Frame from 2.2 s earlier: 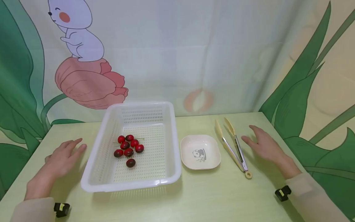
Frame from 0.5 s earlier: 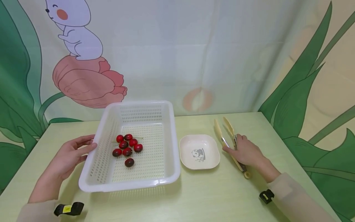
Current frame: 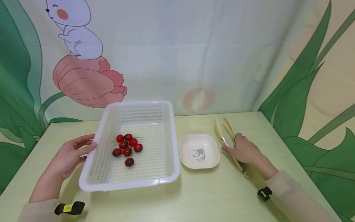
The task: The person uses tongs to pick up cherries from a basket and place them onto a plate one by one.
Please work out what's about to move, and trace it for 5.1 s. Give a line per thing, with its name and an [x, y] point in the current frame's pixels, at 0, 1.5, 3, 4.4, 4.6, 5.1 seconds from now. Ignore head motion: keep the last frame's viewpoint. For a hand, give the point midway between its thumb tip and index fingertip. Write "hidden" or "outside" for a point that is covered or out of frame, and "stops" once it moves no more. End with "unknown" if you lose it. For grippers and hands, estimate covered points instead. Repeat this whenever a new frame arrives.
yellow-tipped metal tongs: [232, 146] [231, 139] [231, 130] [225, 123] [222, 122] [213, 119]
right hand: [220, 141] [223, 136] [220, 127] [215, 123] [213, 122] [205, 120]

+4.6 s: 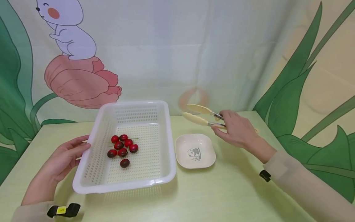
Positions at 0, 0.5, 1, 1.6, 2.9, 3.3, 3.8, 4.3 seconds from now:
yellow-tipped metal tongs: [217, 121] [209, 119] [198, 122] [179, 127] [155, 138] [153, 141] stops
right hand: [209, 121] [201, 120] [193, 123] [177, 127] [158, 139] [156, 142] [154, 142] [153, 140]

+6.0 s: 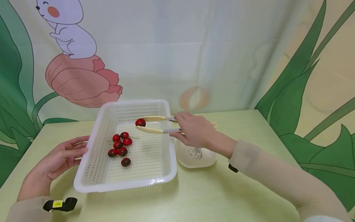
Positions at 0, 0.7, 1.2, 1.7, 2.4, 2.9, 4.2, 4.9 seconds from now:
yellow-tipped metal tongs: [172, 125] [186, 124] [194, 126] [206, 127] [215, 135] [216, 142] [217, 140] [212, 128]
red cherry: [140, 123] [152, 119] [161, 118] [174, 118] [185, 127] [186, 135] [198, 145] [198, 145]
right hand: [171, 126] [181, 126] [189, 126] [199, 128] [207, 134] [207, 140] [207, 139] [204, 130]

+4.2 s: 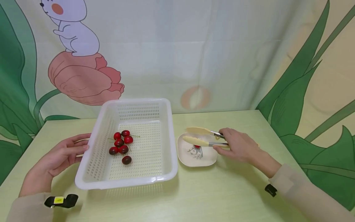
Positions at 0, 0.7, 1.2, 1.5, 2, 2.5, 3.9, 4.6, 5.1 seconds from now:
yellow-tipped metal tongs: [218, 139] [213, 128] [202, 127] [192, 126] [179, 128] [167, 133] [148, 149] [146, 152] [145, 151]
right hand: [208, 138] [205, 129] [195, 127] [188, 126] [177, 128] [168, 133] [151, 147] stops

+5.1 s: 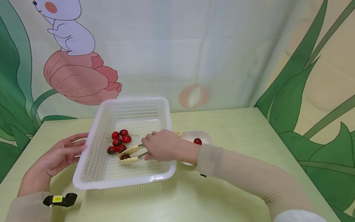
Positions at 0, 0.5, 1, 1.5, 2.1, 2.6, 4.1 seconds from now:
yellow-tipped metal tongs: [144, 150] [145, 146] [147, 140] [157, 133] [171, 124] [183, 123] [215, 129]
dark red cherry: [125, 158] [125, 151] [123, 143] [132, 133] [144, 120] [156, 116] [191, 119]
right hand: [147, 147] [150, 144] [152, 140] [160, 133] [171, 126] [181, 126] [207, 131]

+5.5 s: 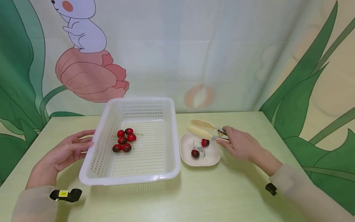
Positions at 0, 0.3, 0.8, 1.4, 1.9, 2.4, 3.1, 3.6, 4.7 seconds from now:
yellow-tipped metal tongs: [221, 134] [218, 124] [201, 116] [188, 115] [182, 118] [174, 119] [163, 122] [158, 127] [153, 131]
right hand: [212, 134] [210, 125] [196, 119] [186, 118] [181, 120] [174, 119] [163, 123] [159, 127] [153, 131]

